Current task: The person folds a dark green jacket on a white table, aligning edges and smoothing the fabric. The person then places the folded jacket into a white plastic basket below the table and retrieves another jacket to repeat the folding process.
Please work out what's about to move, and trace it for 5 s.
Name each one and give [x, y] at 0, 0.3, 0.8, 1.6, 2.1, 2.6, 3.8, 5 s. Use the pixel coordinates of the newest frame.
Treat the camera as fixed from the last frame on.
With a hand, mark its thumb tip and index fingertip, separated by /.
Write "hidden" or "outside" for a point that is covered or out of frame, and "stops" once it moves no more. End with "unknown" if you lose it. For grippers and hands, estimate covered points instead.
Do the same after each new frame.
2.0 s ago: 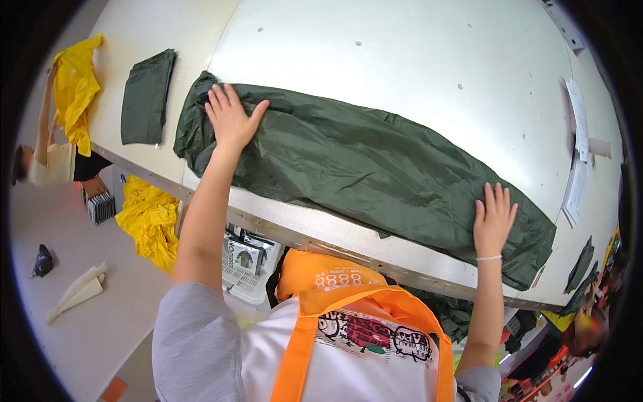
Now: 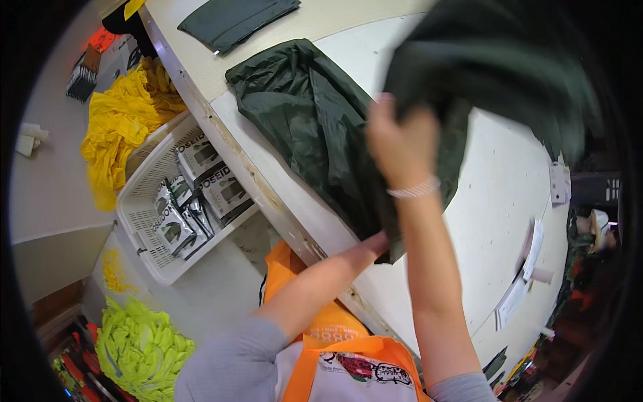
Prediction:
dark green jacket: [387, 146] [319, 130] [339, 151] [337, 146] [317, 98] [311, 112] [335, 116] [333, 123]
left hand: [424, 226]/[428, 206] [412, 228]/[415, 209] [388, 255]/[399, 236] [312, 43]/[301, 49] [284, 56]/[281, 60] [233, 90]/[228, 92] [289, 114]/[285, 96] [259, 109]/[272, 99]
right hand: [387, 111]/[392, 106] [313, 117]/[322, 93] [446, 193]/[445, 203] [326, 125]/[338, 121] [331, 72]/[337, 67] [327, 84]/[348, 72] [354, 77]/[358, 60] [343, 65]/[356, 74]

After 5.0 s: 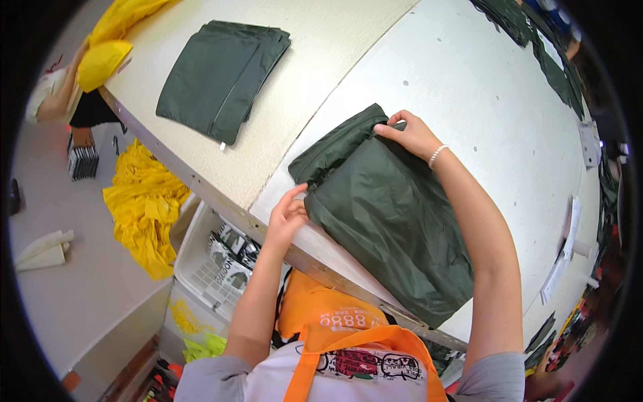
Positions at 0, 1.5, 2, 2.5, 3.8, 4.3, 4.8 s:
dark green jacket: [387, 211] [394, 222] [395, 213] [400, 224] [408, 211] [405, 199] [415, 227]
left hand: [305, 214]/[311, 192] [335, 219]/[339, 218] [325, 205]/[317, 198] [356, 203]/[365, 175] [448, 260]/[465, 228] [439, 256]/[448, 226] [440, 243]/[449, 215]
right hand: [378, 131]/[391, 126] [383, 147]/[398, 122] [403, 125]/[411, 118] [371, 127]/[381, 110] [463, 282]/[465, 274] [457, 269]/[459, 258] [460, 288]/[471, 278]

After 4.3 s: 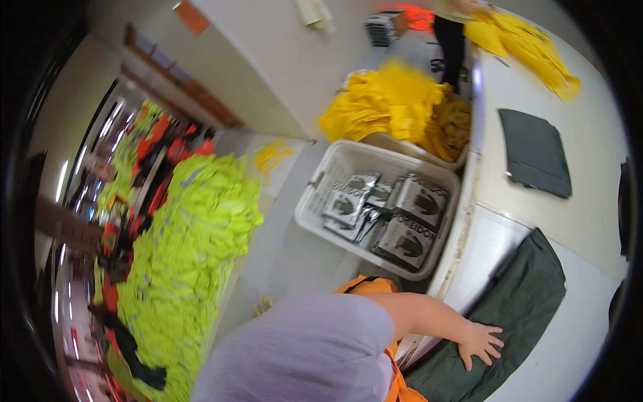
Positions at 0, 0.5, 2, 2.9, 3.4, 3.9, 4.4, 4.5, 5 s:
dark green jacket: [497, 322] [484, 338] [477, 354] [487, 356] [468, 360] [517, 389] [473, 365] [471, 366] [472, 359]
left hand: [466, 369]/[490, 363] [480, 363]/[501, 358] [464, 333]/[467, 320] [450, 345]/[480, 317] [519, 320]/[521, 303] [522, 358]/[535, 353] [445, 343]/[460, 346] [471, 348]/[491, 354] [486, 326]/[504, 294]
right hand: [442, 397]/[442, 397] outside [471, 380]/[466, 392] [538, 360]/[541, 357] [492, 394]/[489, 399] outside outside [459, 392]/[476, 391] [466, 388]/outside

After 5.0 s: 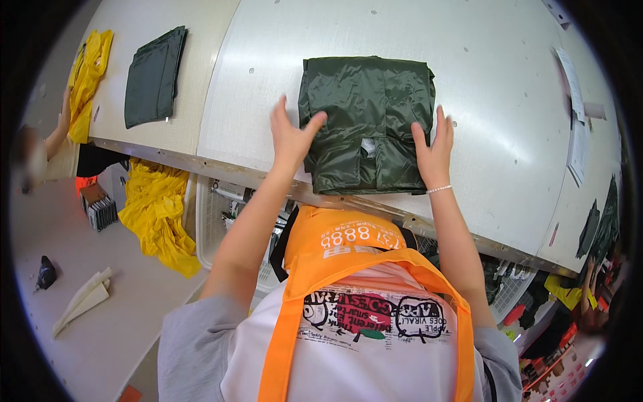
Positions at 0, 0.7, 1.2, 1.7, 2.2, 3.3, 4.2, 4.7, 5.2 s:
dark green jacket: [367, 126] [356, 153] [291, 85] [292, 88] [422, 150] [359, 173] [385, 200] [369, 195] [401, 168]
dark green pouch with printed label: [154, 78] [154, 78] [154, 78] [150, 85] [306, 97] [359, 106] [365, 111] [375, 97] [434, 88]
left hand: [321, 116]/[286, 97] [335, 187]/[299, 173] [325, 134]/[323, 114] [183, 84]/[168, 77] [352, 160]/[344, 132] [297, 117]/[303, 107] [369, 194]/[362, 185] [391, 180]/[409, 169] [348, 151]/[384, 129]
right hand: [410, 124]/[440, 105] [381, 178]/[426, 140] [287, 120]/[293, 73] [293, 132]/[292, 93] [418, 161]/[431, 154] [370, 188]/[377, 161] [383, 164]/[398, 147] [378, 151]/[385, 134] [432, 108]/[439, 98]

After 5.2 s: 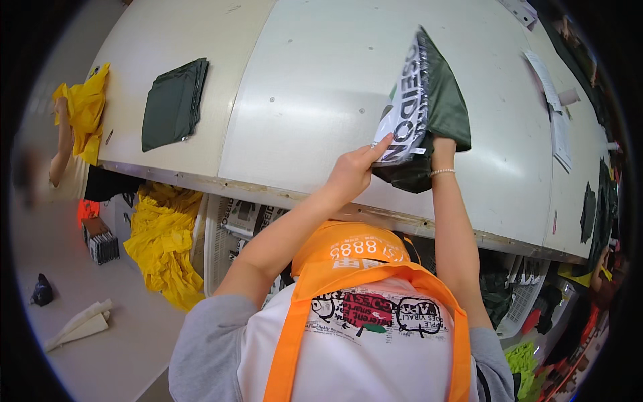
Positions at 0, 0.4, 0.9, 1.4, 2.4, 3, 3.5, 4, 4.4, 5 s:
dark green jacket: [407, 175] [363, 148] [360, 156] [358, 166] [409, 139] [426, 148] [425, 147] [422, 161] [426, 152] [443, 144]
dark green pouch with printed label: [424, 100] [371, 103] [370, 104] [372, 112] [389, 102] [394, 115] [395, 118] [396, 128] [391, 130] [406, 131]
left hand: [361, 162]/[390, 137] [359, 171]/[355, 159] [360, 173]/[356, 163] [357, 175]/[359, 168] [395, 181]/[407, 147] [402, 164]/[440, 148] [403, 167]/[431, 142] [407, 195]/[424, 169] [399, 148]/[431, 130] [427, 151]/[440, 130]
right hand: [425, 119]/[429, 110] [388, 130]/[390, 116] [361, 111]/[362, 102] [347, 110]/[354, 91] [392, 164]/[390, 159] [403, 173]/[396, 168] [404, 176]/[396, 169] [404, 186]/[397, 176] [408, 182]/[409, 187] [424, 178]/[421, 167]

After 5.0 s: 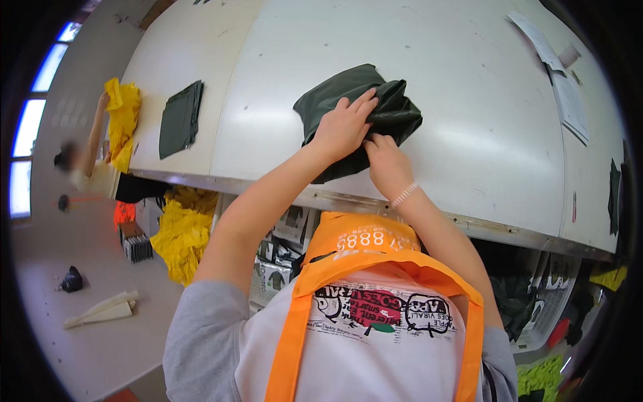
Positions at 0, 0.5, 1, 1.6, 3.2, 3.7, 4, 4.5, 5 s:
dark green jacket: [387, 116] [397, 126] [398, 155] [403, 152] [418, 145] hidden hidden hidden hidden
dark green pouch with printed label: [342, 111] [347, 116] [349, 135] [359, 133] [374, 160] [378, 159] stops
left hand: [365, 126]/[375, 101] [375, 144]/[394, 131] [381, 174]/[392, 164] [384, 165]/[407, 148] [409, 143]/[417, 130] [411, 147]/[413, 129] [420, 154]/[426, 140] [409, 147]/[413, 123] [402, 125]/[400, 113]
right hand: [375, 156]/[369, 144] [409, 150]/[418, 148] [411, 171]/[418, 159] [393, 200]/[396, 192] [423, 157]/[428, 141] [416, 129]/[416, 129] [438, 153]/[440, 152] [430, 144]/[431, 142] [413, 128]/[414, 128]

